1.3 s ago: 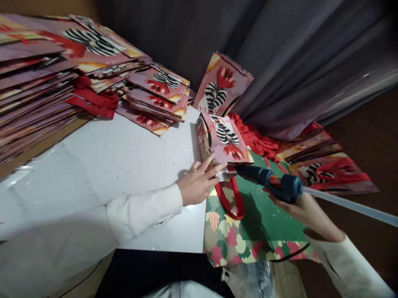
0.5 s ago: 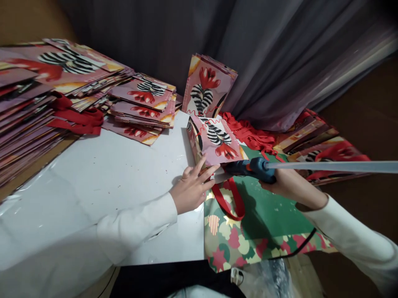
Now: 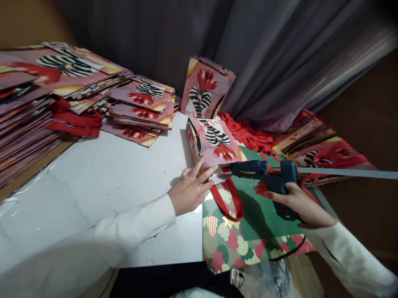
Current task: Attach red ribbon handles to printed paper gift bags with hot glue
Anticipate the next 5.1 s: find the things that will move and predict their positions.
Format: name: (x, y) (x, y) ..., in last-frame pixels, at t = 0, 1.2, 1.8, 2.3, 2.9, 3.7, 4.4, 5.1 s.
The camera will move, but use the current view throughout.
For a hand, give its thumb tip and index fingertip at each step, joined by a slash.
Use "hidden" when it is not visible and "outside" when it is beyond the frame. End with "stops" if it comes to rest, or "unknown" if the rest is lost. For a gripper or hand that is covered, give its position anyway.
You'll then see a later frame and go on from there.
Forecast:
blue hot glue gun: (274, 177) (310, 187) (295, 183) (308, 182) stops
pink printed gift bag with red ribbon handle: (213, 144) (219, 143) (228, 142) (220, 146) stops
left hand: (202, 193)/(212, 184) (198, 189)/(212, 182) (204, 176)/(212, 169) (205, 170)/(196, 154) (211, 186)/(212, 174) (203, 174)/(203, 156) (220, 190)/(222, 189) (280, 182)/(275, 186)
right hand: (261, 191)/(272, 193) (296, 200)/(298, 201) (284, 191)/(291, 199) (232, 170)/(233, 168) (230, 186)/(229, 190) (209, 204)/(205, 184) unknown

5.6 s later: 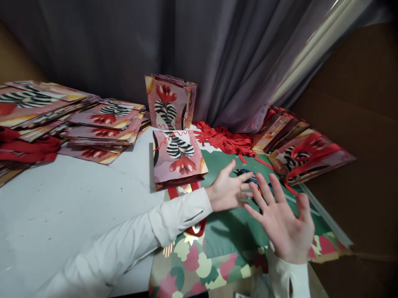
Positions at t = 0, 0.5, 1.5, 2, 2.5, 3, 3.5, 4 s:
left hand: (235, 157)/(261, 175) (240, 187)/(268, 208) (153, 203)/(167, 195) (149, 200)/(162, 178) (185, 207)/(185, 190) (177, 193)/(178, 189) (160, 186)/(169, 180) (162, 184)/(173, 175)
right hand: (301, 195)/(269, 175) (249, 183)/(228, 178) (208, 183)/(204, 189) (182, 190)/(184, 211) (190, 193)/(181, 182) (187, 185)/(184, 182) (191, 183)/(187, 178) (191, 183)/(187, 178)

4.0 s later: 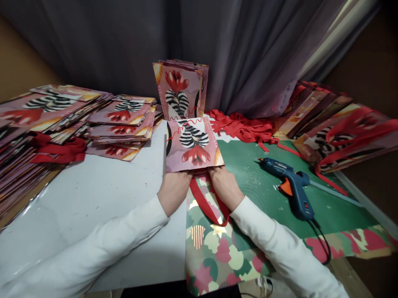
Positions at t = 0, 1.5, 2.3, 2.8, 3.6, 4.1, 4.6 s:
pink printed gift bag with red ribbon handle: (193, 147) (200, 146) (204, 147) (202, 145) (190, 141) (190, 141) (197, 144)
left hand: (183, 177)/(192, 167) (192, 175)/(196, 172) (184, 166)/(187, 170) (180, 163)/(186, 166) (172, 156)/(177, 162) (173, 156)/(177, 163) (193, 171)/(199, 168)
right hand: (212, 175)/(206, 169) (209, 178)/(199, 168) (223, 170)/(212, 168) (228, 173)/(218, 173) (241, 156)/(237, 144) (240, 159)/(233, 165) unknown

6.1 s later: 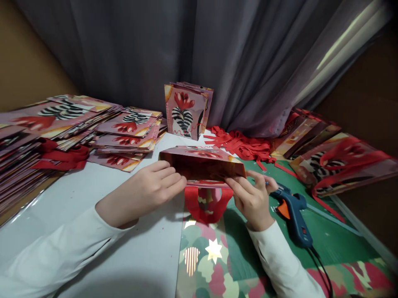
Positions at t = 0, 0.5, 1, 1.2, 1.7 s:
left hand: (174, 178)/(181, 183) (175, 177)/(177, 182) (174, 180)/(178, 187) (181, 178)/(175, 178) (181, 182)/(182, 185)
right hand: (235, 184)/(226, 181) (231, 184)/(226, 179) (240, 182)/(232, 180) (234, 189)/(229, 177) (226, 185)/(219, 175)

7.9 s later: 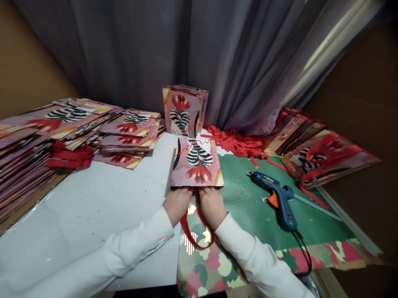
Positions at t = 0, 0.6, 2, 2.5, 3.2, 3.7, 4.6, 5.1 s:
pink printed gift bag with red ribbon handle: (197, 164) (197, 165) (186, 156) stops
left hand: (185, 195)/(190, 192) (175, 198)/(179, 199) (169, 178)/(176, 175) (171, 180)/(177, 178) (172, 181)/(178, 179) stops
right hand: (201, 194)/(196, 188) (216, 194)/(209, 189) (238, 178)/(233, 176) (214, 183)/(208, 176) (216, 184)/(209, 180) (216, 185)/(214, 183) (236, 177)/(223, 178) (214, 183)/(212, 176)

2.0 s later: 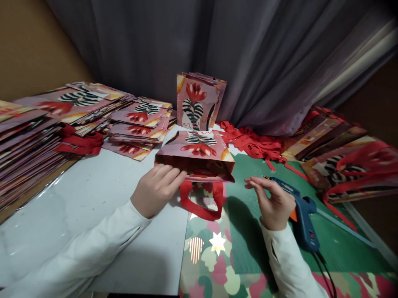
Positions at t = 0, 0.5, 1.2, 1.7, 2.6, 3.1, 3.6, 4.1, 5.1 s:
left hand: (178, 176)/(185, 174) (180, 179)/(186, 177) (181, 180)/(187, 178) (180, 181)/(187, 178) stops
right hand: (257, 185)/(251, 182) (226, 187)/(221, 178) (228, 188)/(221, 183) (230, 189)/(227, 187) (256, 184)/(238, 183) (226, 186)/(224, 177) (225, 187)/(216, 181) (228, 187)/(224, 186) (229, 192)/(223, 189)

